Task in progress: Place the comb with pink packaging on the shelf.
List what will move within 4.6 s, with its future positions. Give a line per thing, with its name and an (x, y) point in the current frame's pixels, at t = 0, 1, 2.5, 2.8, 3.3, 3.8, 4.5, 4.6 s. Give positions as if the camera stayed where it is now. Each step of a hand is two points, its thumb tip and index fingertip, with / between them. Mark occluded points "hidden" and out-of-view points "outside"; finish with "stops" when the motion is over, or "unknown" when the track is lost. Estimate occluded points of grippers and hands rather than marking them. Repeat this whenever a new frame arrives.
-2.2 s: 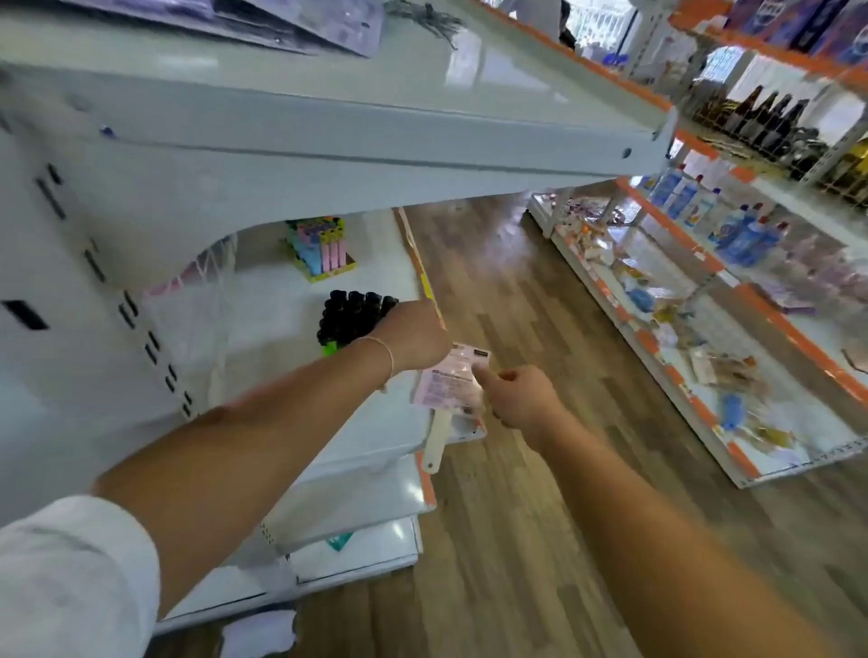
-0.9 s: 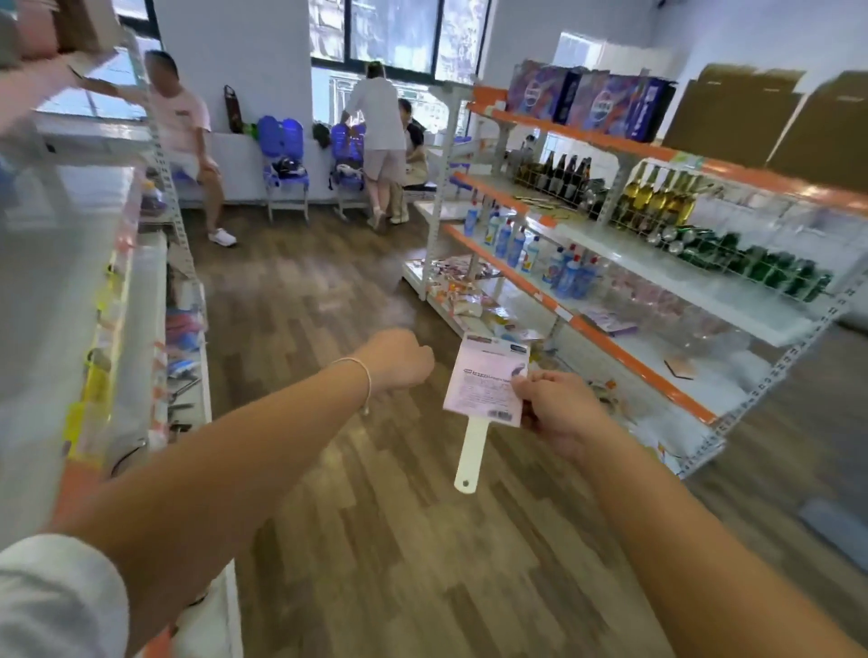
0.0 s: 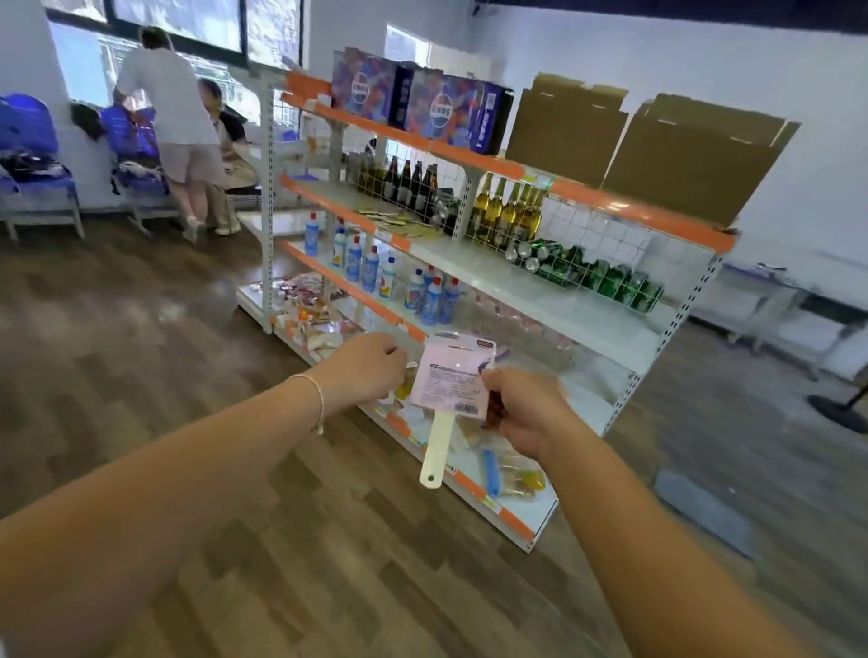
pink-packaged comb with cream handle: (452, 381) (403, 244) (301, 174) (305, 167) (321, 163) (323, 175) (331, 192) (332, 195)
left hand: (400, 350)/(394, 374) (381, 226)/(387, 239) (288, 165)/(289, 171) (296, 158)/(296, 164) (312, 154)/(312, 160) (316, 167)/(315, 168) (326, 182)/(324, 185) (327, 184)/(324, 187)
right hand: (480, 382)/(474, 378) (419, 238)/(415, 238) (327, 177)/(325, 180) (333, 172)/(332, 172) (346, 166)/(344, 166) (336, 175)/(336, 177) (339, 192)/(337, 193) (340, 194)/(338, 194)

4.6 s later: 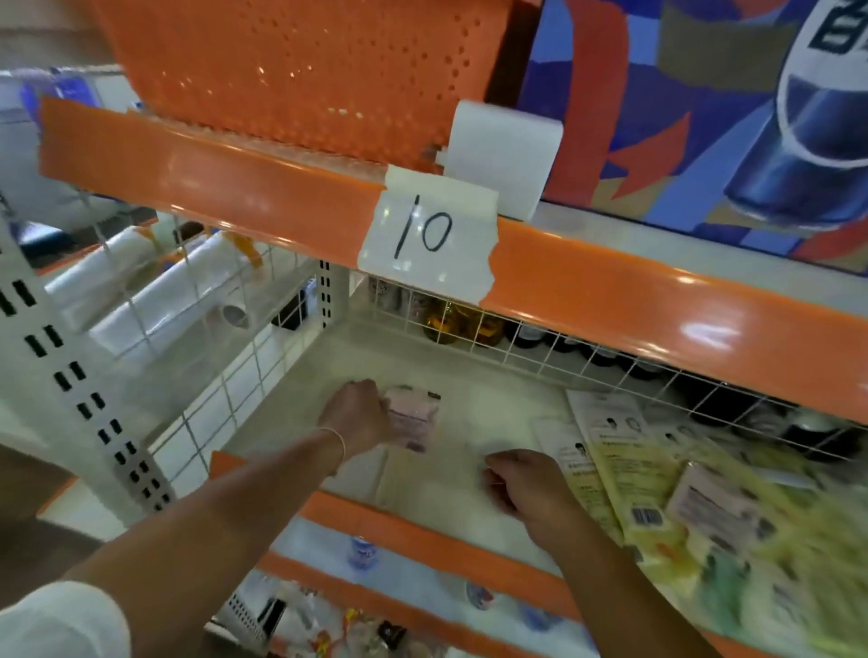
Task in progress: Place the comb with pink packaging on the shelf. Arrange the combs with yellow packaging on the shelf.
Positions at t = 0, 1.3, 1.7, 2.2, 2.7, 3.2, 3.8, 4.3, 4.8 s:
second pink-packaged comb: (717, 509) (710, 504) (696, 488) (500, 428) (413, 419) stops
yellow flat packet with white top: (628, 461) (628, 461) (628, 461) (628, 461) (628, 461) (628, 461) (627, 470) (641, 472) (791, 536)
left hand: (385, 400)/(374, 412) (730, 550)/(715, 559) (702, 525)/(684, 537) (502, 449)/(488, 463) (415, 439)/(403, 444) (510, 444)/(492, 445) (621, 476)/(606, 472) (645, 451)/(654, 472) (825, 502)/(810, 496)
right hand: (489, 465)/(486, 473) (756, 542)/(747, 532) (763, 507)/(754, 496) (592, 459)/(583, 452) (494, 450)/(487, 440) (585, 456)/(596, 448) (649, 498)/(669, 454) (708, 517)/(702, 459) (857, 587)/(861, 575)

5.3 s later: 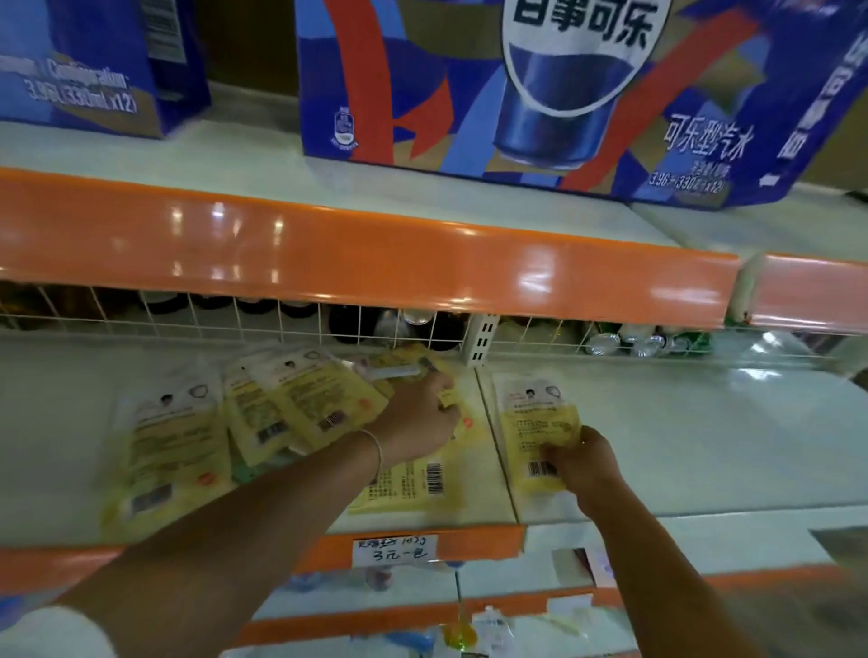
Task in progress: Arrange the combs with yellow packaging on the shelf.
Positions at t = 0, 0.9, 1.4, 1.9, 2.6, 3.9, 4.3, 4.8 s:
yellow flat packet with white top: (317, 395) (317, 395) (305, 395) (343, 407) (506, 421) (540, 416) stops
left hand: (458, 404)/(455, 381) (349, 394)/(356, 391) (271, 430)/(276, 426) (294, 393)/(291, 428) (460, 409)/(462, 419) (175, 396)/(146, 397) (86, 436)/(96, 439) (88, 437)/(97, 443)
right hand: (548, 457)/(547, 445) (389, 399)/(402, 384) (298, 438)/(347, 385) (366, 424)/(351, 415) (514, 457)/(512, 431) (262, 429)/(276, 394) (161, 469)/(203, 423) (193, 464)/(202, 402)

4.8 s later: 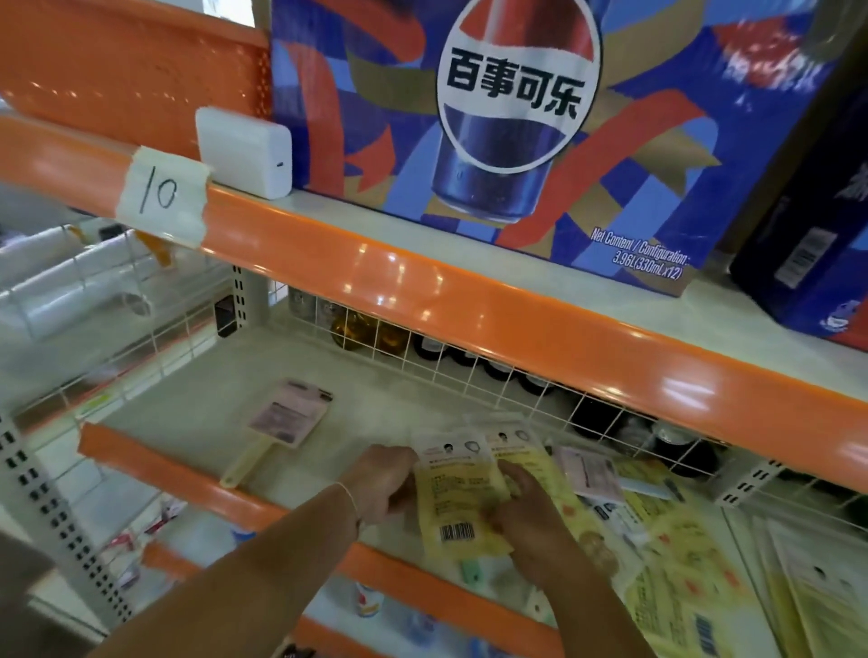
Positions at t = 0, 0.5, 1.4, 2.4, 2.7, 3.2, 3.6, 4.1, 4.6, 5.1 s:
yellow flat packet with white top: (460, 495) (523, 501) (849, 644) (840, 622) (840, 622) (840, 622) (840, 622) (840, 622) (840, 622) hidden
yellow flat packet with white top: (533, 464) (533, 464) (533, 464) (544, 488) (524, 477) (513, 481) (532, 485) (556, 497) (686, 580) outside
left hand: (415, 464)/(423, 473) (502, 443)/(506, 456) (728, 559)/(723, 573) (518, 480)/(527, 489) (477, 460)/(482, 469) (467, 469)/(477, 478) (480, 466)/(483, 459) (523, 453)/(531, 468) (633, 518)/(641, 530) (742, 569)/(729, 554)
right hand: (484, 519)/(489, 461) (552, 530)/(547, 483) outside (609, 502)/(613, 483) (533, 497)/(560, 470) (517, 505)/(544, 468) (566, 502)/(540, 494) (590, 518)/(571, 499) (691, 559)/(689, 546) outside

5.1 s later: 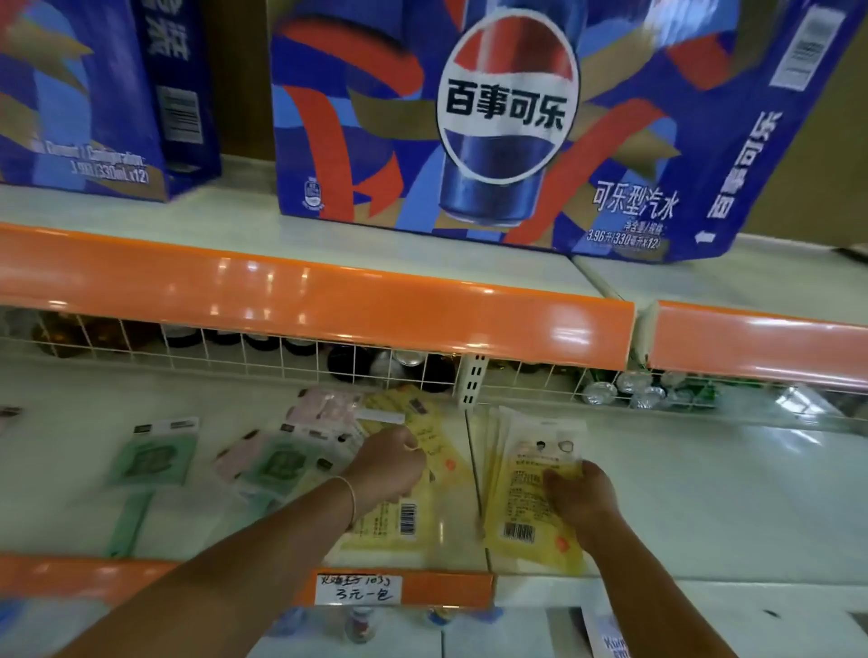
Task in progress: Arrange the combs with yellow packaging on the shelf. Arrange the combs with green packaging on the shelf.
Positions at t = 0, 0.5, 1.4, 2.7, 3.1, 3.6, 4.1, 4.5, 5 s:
yellow-packaged comb with cream handle: (330, 475) (330, 475) (309, 505) (349, 491) (341, 461) (283, 434) (172, 415) (83, 427) outside
left hand: (420, 451)/(421, 443) (420, 454)/(418, 444) (263, 470)/(256, 487) (321, 535)/(297, 536) (322, 488)/(333, 469) (253, 470)/(271, 447) (107, 455)/(132, 434) outside/(33, 454) outside
right hand: (548, 474)/(551, 472) (548, 449)/(567, 432) (277, 536)/(334, 481) (362, 479)/(368, 454) (361, 444)/(359, 435) (306, 397)/(301, 393) (191, 383)/(180, 375) (95, 388)/(75, 391) outside/(27, 417)

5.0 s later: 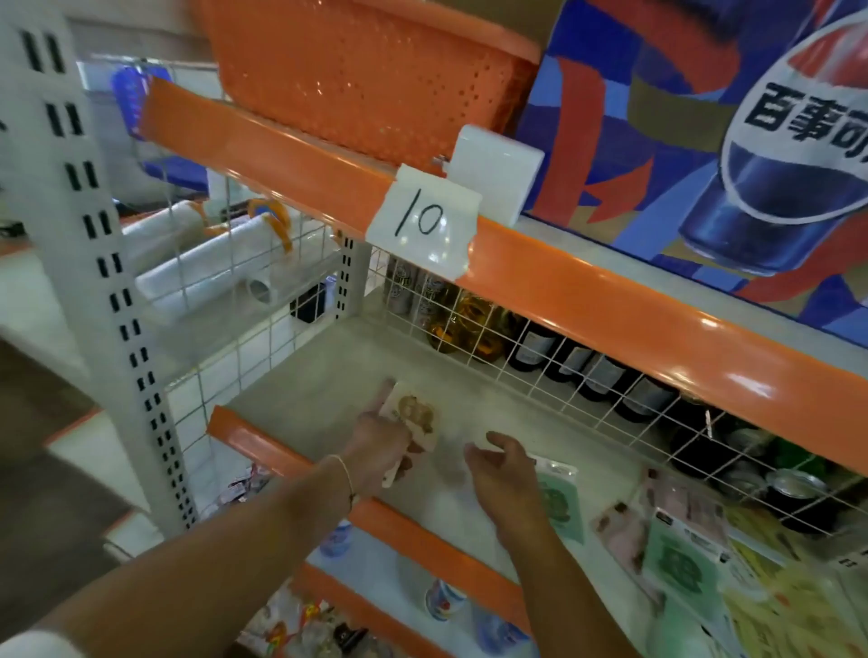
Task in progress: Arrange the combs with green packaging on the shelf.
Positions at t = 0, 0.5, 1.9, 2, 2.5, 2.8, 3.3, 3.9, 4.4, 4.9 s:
green-packaged comb: (556, 502) (556, 502) (551, 504) (557, 506) (567, 487) (513, 449) (425, 414) (400, 403) (418, 411) (418, 411)
second green-packaged comb: (681, 566) (681, 566) (681, 566) (681, 566) (681, 566) (681, 566) (681, 566) (681, 566) (670, 552) (684, 565)
left hand: (407, 434)/(414, 420) (416, 434)/(401, 416) (518, 480)/(511, 485) (531, 486)/(523, 492) (548, 490)/(562, 501) (499, 452)/(507, 457) (393, 406)/(399, 405) (463, 404)/(473, 403) (622, 518)/(627, 522) (665, 557)/(670, 565)
right hand: (470, 441)/(485, 431) (450, 468)/(449, 460) (562, 547)/(573, 543) (552, 547)/(577, 543) (594, 542)/(602, 532) (541, 519)/(551, 508) (434, 464)/(441, 479) (502, 475)/(508, 462) (675, 565)/(690, 549) (715, 597)/(721, 573)

